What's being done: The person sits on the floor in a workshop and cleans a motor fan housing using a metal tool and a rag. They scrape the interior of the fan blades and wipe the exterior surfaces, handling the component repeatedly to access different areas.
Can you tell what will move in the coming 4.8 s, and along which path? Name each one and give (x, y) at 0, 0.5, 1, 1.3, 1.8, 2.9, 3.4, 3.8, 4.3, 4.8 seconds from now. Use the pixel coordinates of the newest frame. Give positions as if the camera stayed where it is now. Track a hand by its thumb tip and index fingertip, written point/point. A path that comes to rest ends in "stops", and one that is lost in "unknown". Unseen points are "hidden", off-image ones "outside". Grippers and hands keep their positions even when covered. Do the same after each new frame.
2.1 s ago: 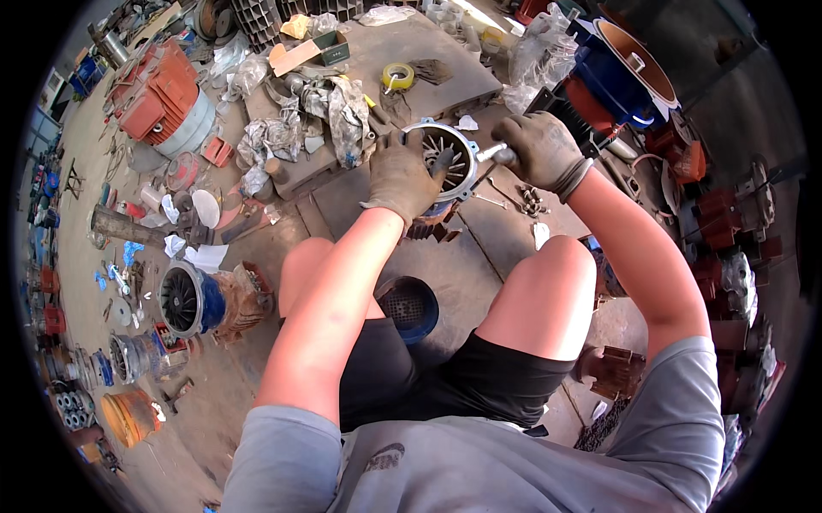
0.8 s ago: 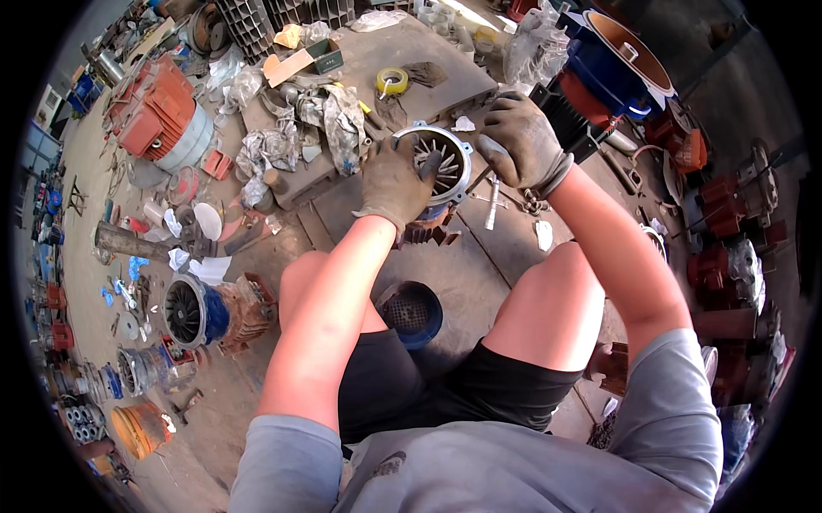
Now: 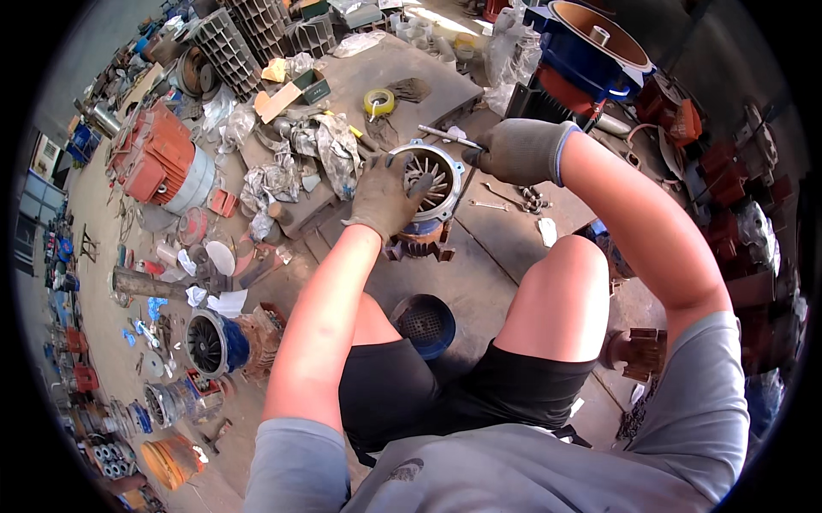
small motor with finned fan housing: (425, 192) (423, 197) (420, 194) (423, 194) (420, 195) (418, 193) stops
metal T-handle wrench: (475, 147) (474, 173) (530, 154) (545, 156) (518, 182) (475, 162) (480, 175) (469, 179) (461, 178) (450, 208)
left hand: (427, 180)/(404, 154) (419, 181)/(404, 154) (415, 178)/(385, 164) (418, 190)/(373, 155) (423, 194)/(385, 162) (422, 180)/(376, 161) (461, 208)/(454, 184) (457, 208)/(456, 196) (465, 212)/(453, 196) (461, 213)/(442, 178)
right hand: (483, 173)/(492, 161) (447, 143)/(448, 180) (517, 127)/(505, 146) (537, 128)/(524, 161) (506, 141)/(508, 191) (456, 155)/(466, 172) (460, 137)/(460, 177) (479, 199)/(452, 155) (450, 158)/(428, 139) (446, 193)/(470, 184)

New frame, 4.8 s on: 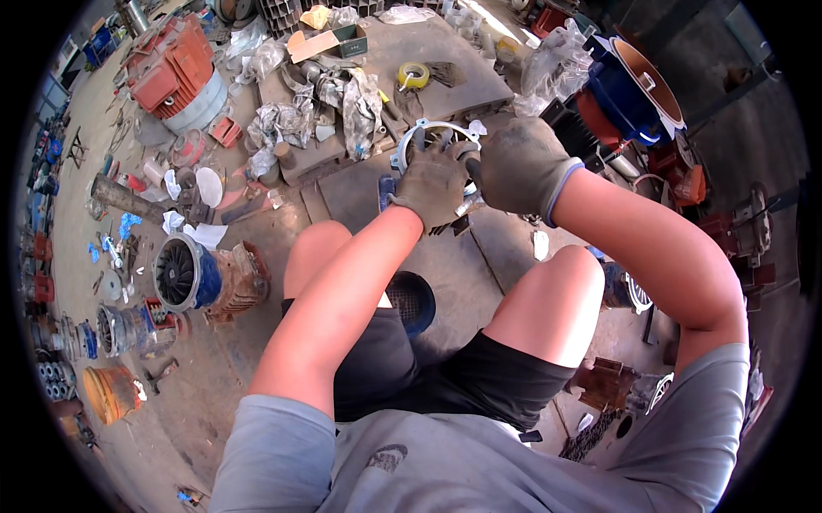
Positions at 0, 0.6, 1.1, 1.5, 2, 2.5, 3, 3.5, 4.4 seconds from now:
metal T-handle wrench: (478, 190) (462, 166) (458, 154) (499, 171) (505, 181) (497, 174) (487, 153) (484, 153) (515, 194)
left hand: (477, 200)/(467, 161) (426, 209)/(438, 154) (428, 206)/(425, 149) (426, 211)/(424, 139) (438, 208)/(426, 138) (435, 202)/(426, 139) (442, 210)/(427, 144) (442, 204)/(428, 144) (445, 211)/(427, 142)
right hand: (479, 174)/(502, 173) (461, 190)/(480, 191) (447, 170)/(466, 185) (486, 117)/(477, 140) (496, 153)/(489, 129) (487, 168)/(489, 140) (487, 162)/(505, 174) (467, 162)/(475, 187) (498, 173)/(504, 159)

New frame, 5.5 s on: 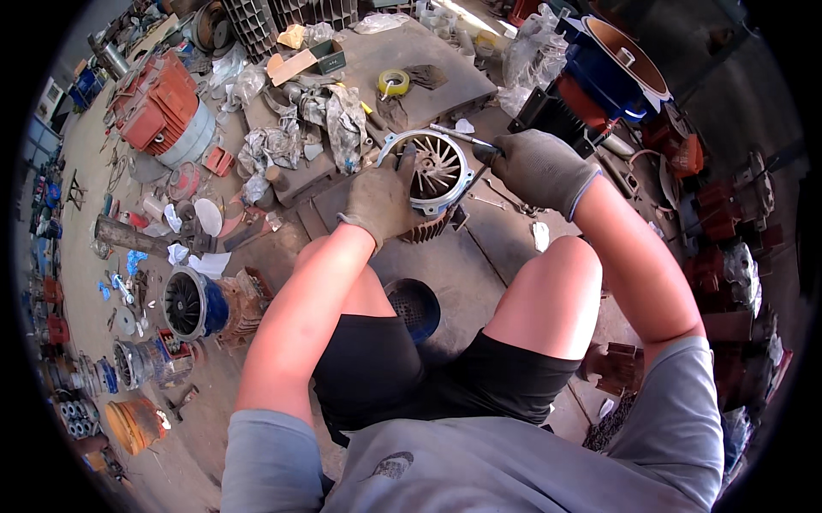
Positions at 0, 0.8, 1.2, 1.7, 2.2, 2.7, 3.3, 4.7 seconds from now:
metal T-handle wrench: (483, 151) (484, 141) (497, 120) (534, 159) (520, 193) (502, 185) (502, 179) (476, 168)
left hand: (432, 216)/(402, 148) (434, 212)/(398, 149) (448, 207)/(398, 161) (472, 203)/(411, 165) (436, 171)/(414, 127) (441, 157)/(392, 126) (439, 156)/(428, 132) (482, 200)/(475, 176)
right hand: (485, 155)/(494, 156) (467, 143)/(462, 157) (477, 111)/(487, 143) (527, 125)/(528, 172) (498, 169)/(486, 202) (475, 163)/(491, 202) (478, 163)/(472, 183) (489, 179)/(496, 165)

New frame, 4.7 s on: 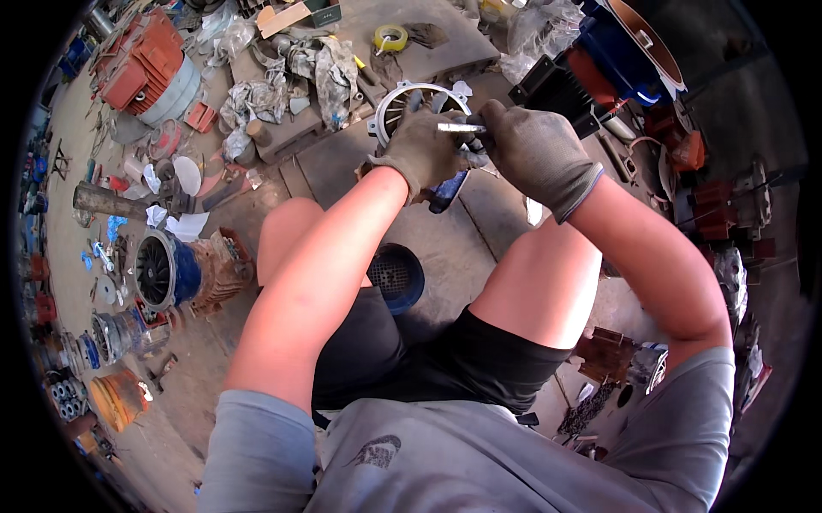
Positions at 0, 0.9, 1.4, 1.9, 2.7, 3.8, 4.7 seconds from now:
metal T-handle wrench: (473, 128) (507, 142) (467, 156) (451, 171) (458, 125) (533, 177) (487, 125)
left hand: (475, 165)/(469, 138) (467, 164)/(467, 147) (454, 167)/(456, 153) (443, 157)/(443, 108) (398, 194)/(436, 116) (438, 168)/(415, 85) (415, 167)/(422, 92)
right hand: (487, 140)/(495, 127) (516, 110)/(499, 78) (490, 154)/(509, 158) (457, 186)/(473, 166) (436, 144)/(453, 164) (505, 149)/(508, 192) (449, 114)/(479, 149)

